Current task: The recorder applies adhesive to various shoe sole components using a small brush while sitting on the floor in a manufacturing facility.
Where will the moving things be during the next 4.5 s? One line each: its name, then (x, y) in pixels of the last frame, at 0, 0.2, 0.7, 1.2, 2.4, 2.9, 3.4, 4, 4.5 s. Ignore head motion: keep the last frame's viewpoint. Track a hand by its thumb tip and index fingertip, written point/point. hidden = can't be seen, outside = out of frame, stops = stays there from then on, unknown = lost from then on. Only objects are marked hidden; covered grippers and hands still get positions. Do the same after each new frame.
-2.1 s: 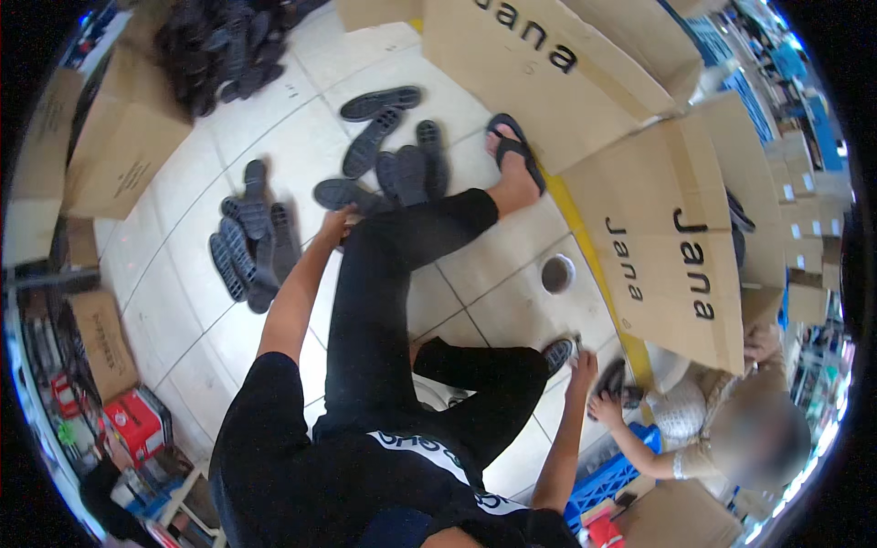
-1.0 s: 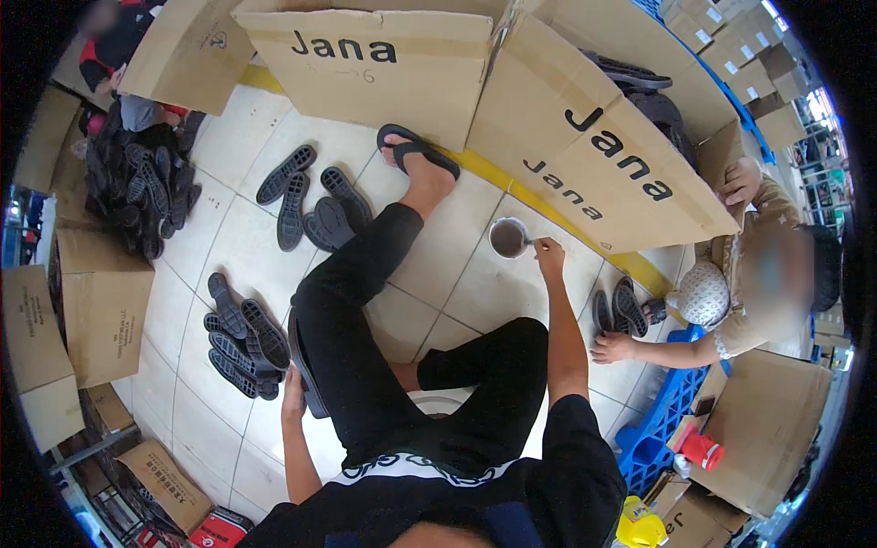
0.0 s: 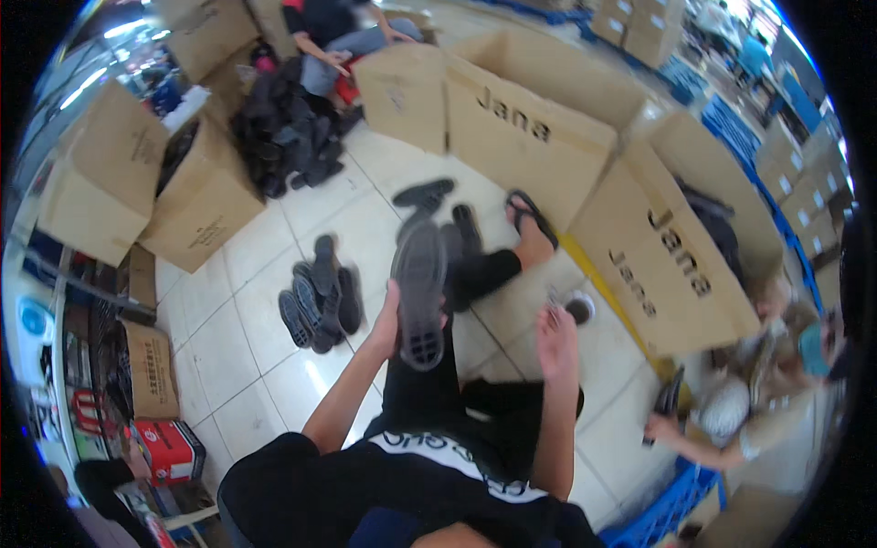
small metal-handled adhesive brush: (552, 300) (515, 296) (538, 299) (492, 360) (556, 279) (515, 368) (504, 325) (500, 317) (495, 323)
black rubber shoe sole: (421, 293) (469, 306) (493, 328) (491, 327) (509, 335) (494, 297) (507, 311) (494, 294) (482, 292)
left hand: (386, 280)/(432, 288) (437, 296)/(484, 304) (466, 337)/(500, 322) (454, 307)/(506, 317) (476, 306)/(530, 328) (456, 272)/(511, 285) (467, 278)/(518, 287) (453, 261)/(511, 277) (443, 259)/(497, 276)
right hand: (563, 310)/(555, 305) (539, 306)/(524, 302) (558, 311)/(541, 307) (503, 373)/(504, 364) (558, 310)/(566, 297) (520, 385)/(529, 378) (520, 353)/(520, 336) (513, 358)/(509, 338) (509, 359)/(505, 341)

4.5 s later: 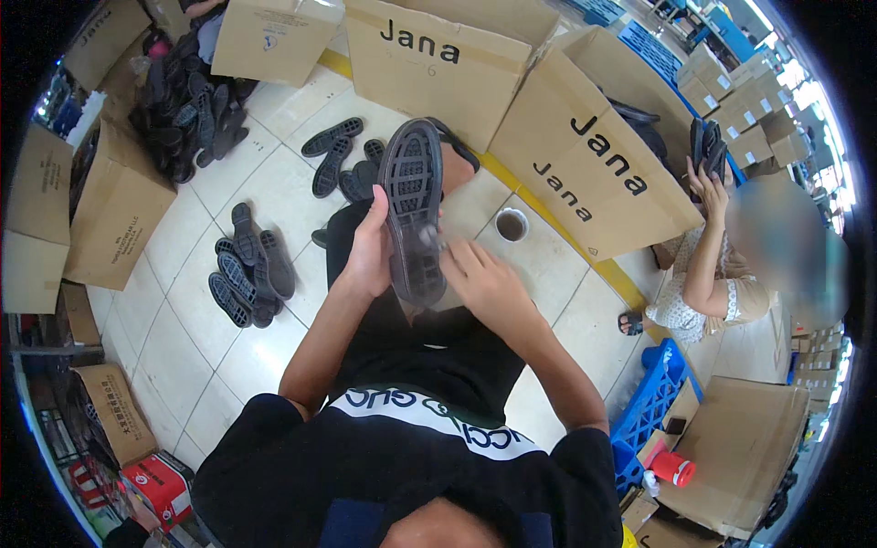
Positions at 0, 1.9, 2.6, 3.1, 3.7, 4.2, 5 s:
small metal-handled adhesive brush: (437, 241) (535, 248) (523, 242) (521, 234) (525, 241) (522, 193) (465, 203)
black rubber shoe sole: (417, 212) (588, 335) stops
black rubber shoe sole: hidden (322, 245) (288, 325) (292, 297) (293, 288) (329, 258) (433, 253)
left hand: (370, 185)/(429, 193) (310, 241)/(317, 247) (269, 300)/(285, 297) (266, 277)/(296, 270) (266, 269)/(300, 261) (286, 241)/(331, 232) (394, 240)/(435, 234)
right hand: (460, 278)/(451, 258) (541, 250)/(543, 251) (526, 238)/(527, 241) (523, 231)/(523, 234) (534, 239)/(535, 241) (528, 199)/(522, 201) (488, 208)/(476, 211)

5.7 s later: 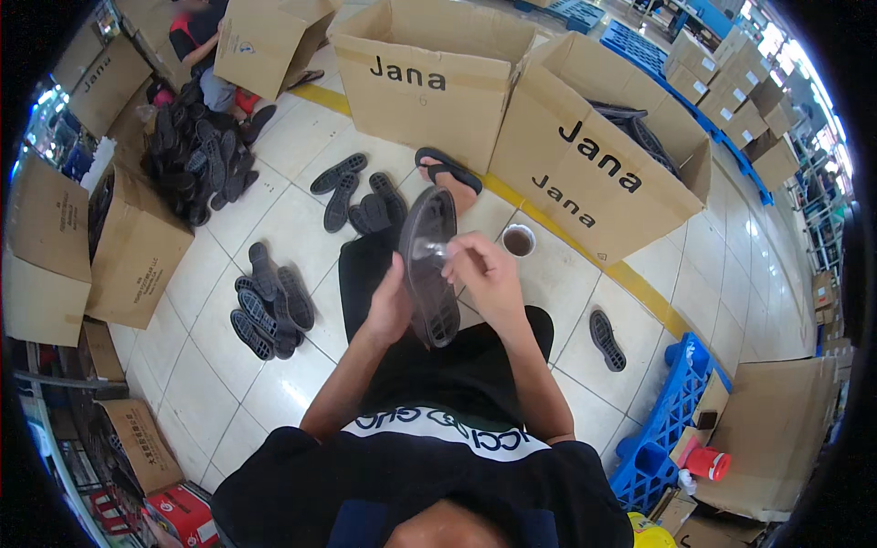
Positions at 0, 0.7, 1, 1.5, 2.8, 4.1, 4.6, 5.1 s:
small metal-handled adhesive brush: (437, 251) (465, 252) (449, 194) (460, 234) (444, 314) (575, 419) (568, 336) (515, 249)
black rubber shoe sole: (430, 267) (410, 255) (431, 266) (432, 267) (410, 256) (563, 340) stops
black rubber shoe sole: (375, 214) (375, 214) (375, 214) (375, 214) (375, 214) (375, 214) (360, 210) (322, 233)
left hand: (390, 252)/(434, 244) (364, 226)/(420, 217) (384, 234)/(444, 233) (389, 236)/(442, 236) (365, 223)/(423, 218) (541, 296)/(543, 304) (356, 212)/(345, 217) (317, 224)/(319, 233)
right hand: (452, 255)/(449, 255) (481, 270)/(480, 256) (468, 217)/(463, 199) (466, 251)/(468, 233) (465, 333)/(455, 321) (575, 427)/(573, 427) (560, 338)/(557, 339) (515, 248)/(516, 247)

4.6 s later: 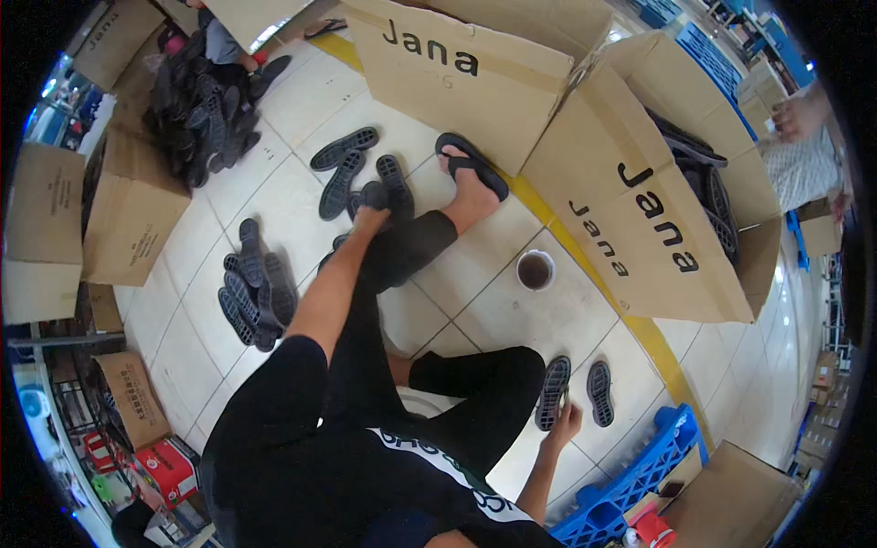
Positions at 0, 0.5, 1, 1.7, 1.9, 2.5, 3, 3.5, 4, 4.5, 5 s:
small metal-handled adhesive brush: (566, 396) (542, 278) (566, 288) (566, 266) (575, 258) (481, 325) (438, 360) (456, 397) (478, 339) (437, 372) (438, 417)
black rubber shoe sole: (374, 203) (333, 216) (276, 281) (382, 300) (397, 334) (416, 412) (417, 406) (391, 410) (404, 455) (413, 432) (392, 391)
left hand: (371, 204)/(360, 204) (328, 206)/(332, 213) (262, 280)/(294, 272) (349, 276)/(414, 292) (365, 294)/(432, 306) (408, 353)/(444, 331) (400, 334)/(448, 327) (382, 308)/(456, 321) (399, 346)/(464, 346) (397, 335)/(454, 333) (376, 302)/(449, 302)
right hand: (558, 395)/(555, 395) (542, 277)/(544, 275) (570, 289)/(570, 291) (576, 273)/(578, 269) (573, 265)/(570, 263) (507, 338)/(489, 344) (454, 372)/(449, 371) (472, 407)/(460, 405) (496, 354)/(479, 351) (452, 386)/(454, 380) (450, 424)/(454, 418)

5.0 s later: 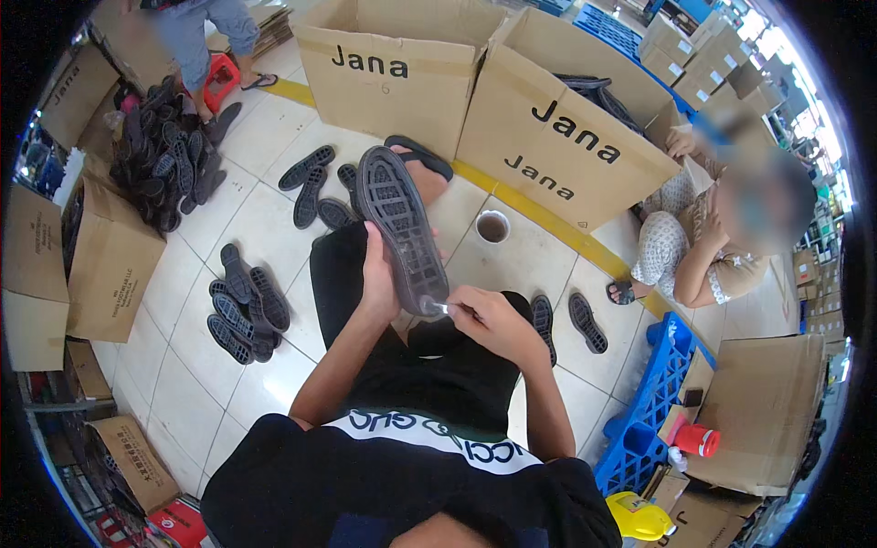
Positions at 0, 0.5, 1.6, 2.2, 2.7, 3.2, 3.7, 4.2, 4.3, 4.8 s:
small metal-handled adhesive brush: (441, 308) (452, 186) (445, 253) (434, 250) (430, 228) (422, 288) (429, 241) (428, 282) (427, 249) (449, 290)
black rubber shoe sole: (403, 233) (423, 254) (411, 238) (400, 228) (408, 232) (376, 218) (403, 236) (396, 238) (402, 238) (427, 229)
left hand: (365, 223)/(421, 217) (386, 239)/(447, 243) (378, 226)/(430, 230) (365, 217)/(424, 213) (372, 223)/(427, 215) (340, 214)/(404, 200) (366, 220)/(418, 210) (361, 224)/(423, 222) (363, 223)/(424, 222) (383, 213)/(441, 216)
right hand: (454, 311)/(455, 306) (466, 208)/(466, 193) (456, 277)/(461, 265) (448, 272)/(449, 258) (447, 234)/(449, 230) (433, 293)/(434, 286) (440, 262)/(441, 249) (450, 305)/(441, 289) (445, 288)/(436, 273) (468, 314)/(462, 301)

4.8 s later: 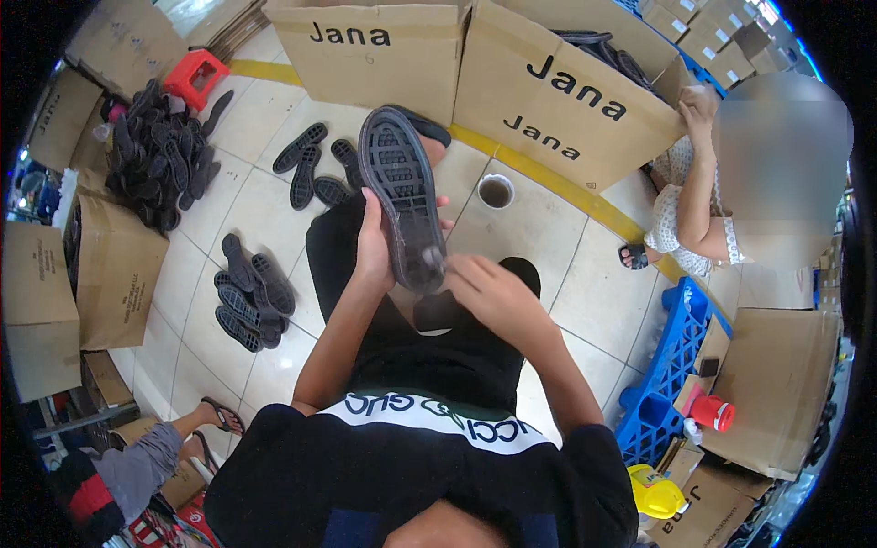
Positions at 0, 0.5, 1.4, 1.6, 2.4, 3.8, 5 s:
small metal-handled adhesive brush: (443, 263) (601, 332) (525, 337) (525, 336) (516, 327) (527, 325) (532, 328)
black rubber shoe sole: (403, 201) (565, 272) (546, 287) (550, 285) (536, 276) stops
left hand: (366, 186)/(431, 182) (561, 251)/(572, 266) (538, 272)/(545, 284) (543, 270)/(550, 283) (494, 280)/(484, 267) (426, 313)/(447, 279) (408, 215)/(415, 204)
right hand: (465, 288)/(457, 275) (605, 348)/(607, 345) (532, 347)/(526, 341) (532, 348)/(526, 342) (523, 338)/(519, 331) (532, 333)/(523, 326) (535, 336)/(525, 328)

